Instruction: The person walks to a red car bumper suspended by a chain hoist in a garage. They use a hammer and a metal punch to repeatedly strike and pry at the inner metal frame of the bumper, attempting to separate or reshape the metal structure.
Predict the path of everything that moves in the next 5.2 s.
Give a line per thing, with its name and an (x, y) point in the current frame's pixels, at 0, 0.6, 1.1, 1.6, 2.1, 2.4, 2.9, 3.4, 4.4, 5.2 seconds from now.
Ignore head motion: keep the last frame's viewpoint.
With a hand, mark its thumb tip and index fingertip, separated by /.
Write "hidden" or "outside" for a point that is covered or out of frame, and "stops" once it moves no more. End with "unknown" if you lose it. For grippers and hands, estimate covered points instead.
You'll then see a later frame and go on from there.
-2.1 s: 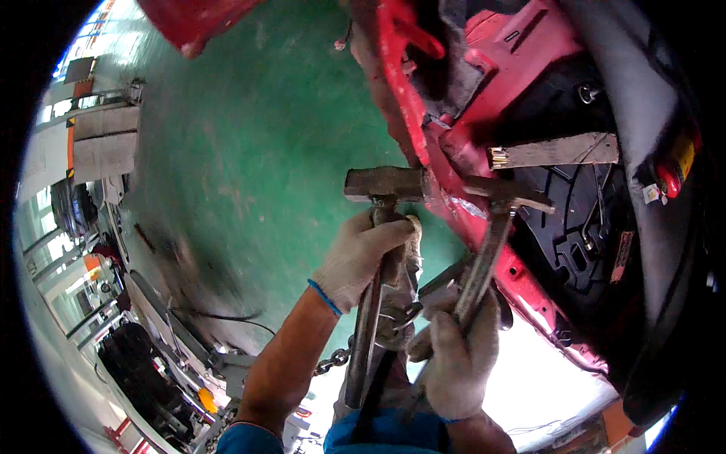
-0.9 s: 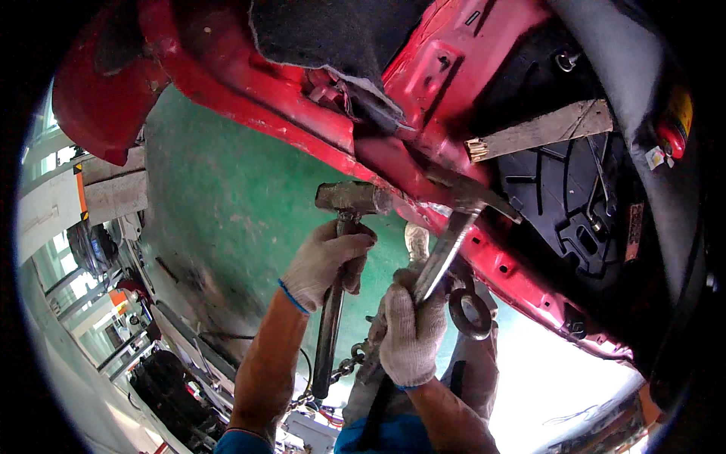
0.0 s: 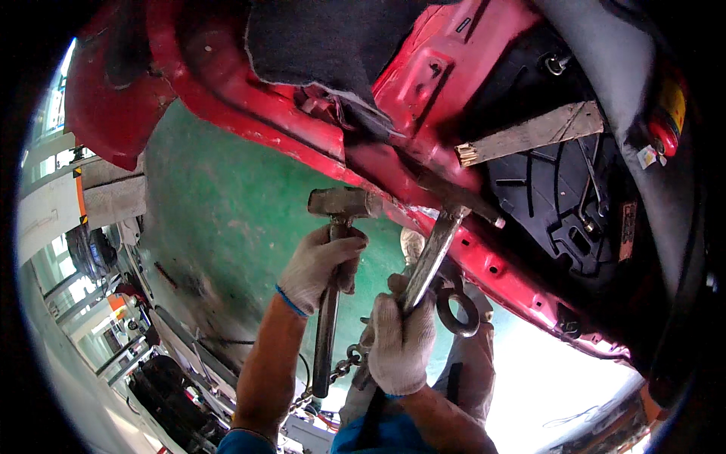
short sledgehammer with block head: (334, 261) (300, 294) (305, 305) (355, 306) (366, 296) (361, 296) (358, 289) (366, 297) (346, 302) (369, 346)
slim chisel-peen body hammer: (431, 259) (396, 265) (397, 277) (381, 304) (385, 286) (377, 285) (412, 282) (419, 287) (406, 311) (568, 334)
left hand: (356, 241)/(362, 241) (322, 277)/(325, 276) (324, 290)/(325, 292) (382, 273)/(385, 281) (400, 260)/(395, 271) (395, 259)/(389, 271) (390, 257)/(384, 271) (400, 266)/(392, 279) (367, 276)/(376, 285) (371, 332)/(378, 309)
right hand: (382, 299)/(392, 284) (398, 296)/(396, 293) (385, 296)/(386, 291) (415, 323)/(404, 315) (406, 304)/(401, 302) (406, 303)/(399, 299) (413, 303)/(398, 307) (413, 311)/(406, 313) (373, 345)/(380, 341) (529, 381)/(538, 365)

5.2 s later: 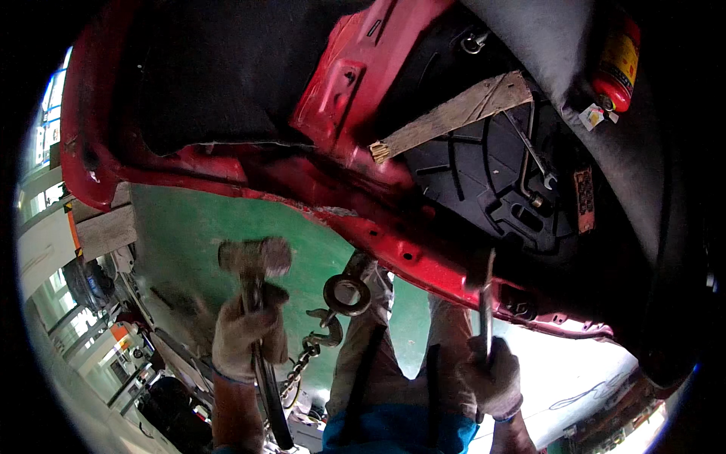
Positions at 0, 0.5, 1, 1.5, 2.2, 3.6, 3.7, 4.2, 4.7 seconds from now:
short sledgehammer with block head: (254, 318) (266, 319) (286, 351) (310, 364) (297, 348) (404, 114) (407, 108) stops
slim chisel-peen body hammer: (487, 318) (429, 287) (466, 218) (429, 248) (476, 191) (515, 176) stops
left hand: (270, 311)/(281, 295) (280, 308)/(294, 289) (286, 338)/(294, 324) (305, 352)/(315, 342) (296, 335)/(306, 321) (425, 127)/(423, 132) (419, 140)/(411, 137) (354, 307)/(337, 293) (348, 292)/(333, 279)
right hand: (463, 367)/(473, 350) (451, 311)/(462, 294) (459, 237)/(472, 227) (439, 258)/(447, 240) (484, 211)/(496, 202) (502, 301)/(504, 291) (497, 299)/(499, 290) (504, 283)/(507, 276) (525, 283)/(530, 276)

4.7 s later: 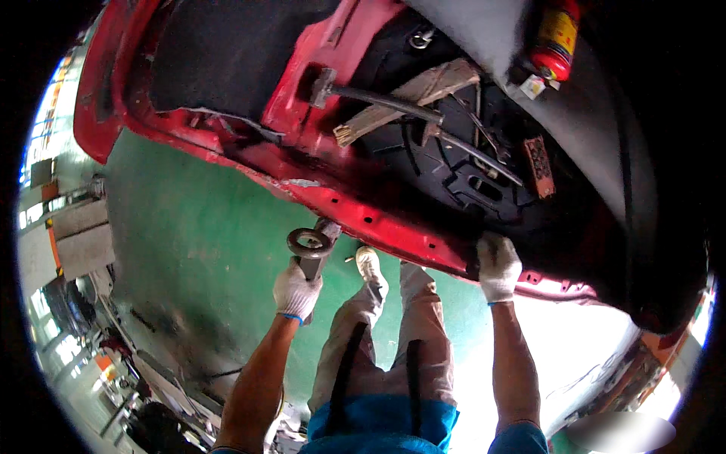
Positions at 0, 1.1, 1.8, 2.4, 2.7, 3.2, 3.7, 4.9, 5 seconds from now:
orange remote control: (539, 167) (539, 167) (539, 167) (539, 167) (539, 167) hidden hidden (520, 161) (533, 158)
left hand: (316, 272)/(301, 261) (303, 271)/(293, 255) (303, 270)/(287, 253) (328, 396)/(318, 384) (347, 411)/(346, 405) (356, 418)/(352, 410) (366, 437)/(368, 437) (397, 442)/(396, 437) (389, 444)/(389, 440)
right hand: (488, 242)/(492, 236) (513, 244)/(517, 248) (513, 246)/(516, 248) (519, 274)/(516, 276) (492, 339)/(496, 339) (460, 268)/(457, 262) (360, 369)/(362, 357) (514, 190)/(538, 169) (519, 188)/(542, 167)

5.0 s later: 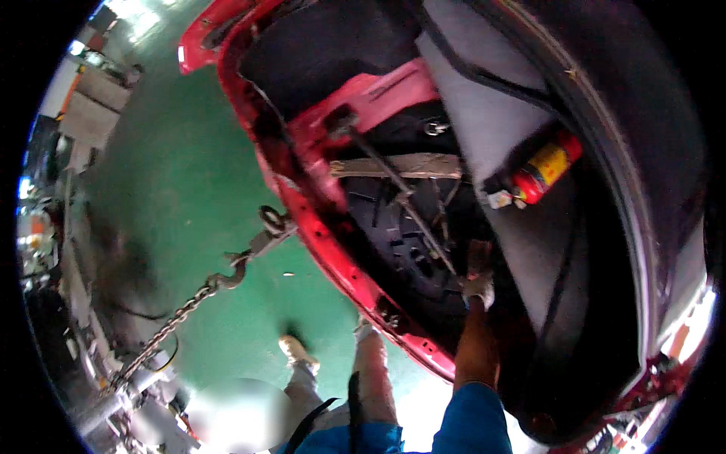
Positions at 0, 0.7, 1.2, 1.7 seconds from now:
orange remote control: (479, 260) (282, 399) outside (257, 453)
left hand: (251, 451)/(253, 448) (297, 401)/(293, 348) (237, 444)/(246, 401) (274, 439)/(270, 403)
right hand: (455, 279)/(483, 270) (309, 416)/(335, 371) (257, 418)/(255, 384) (282, 420)/(281, 393)

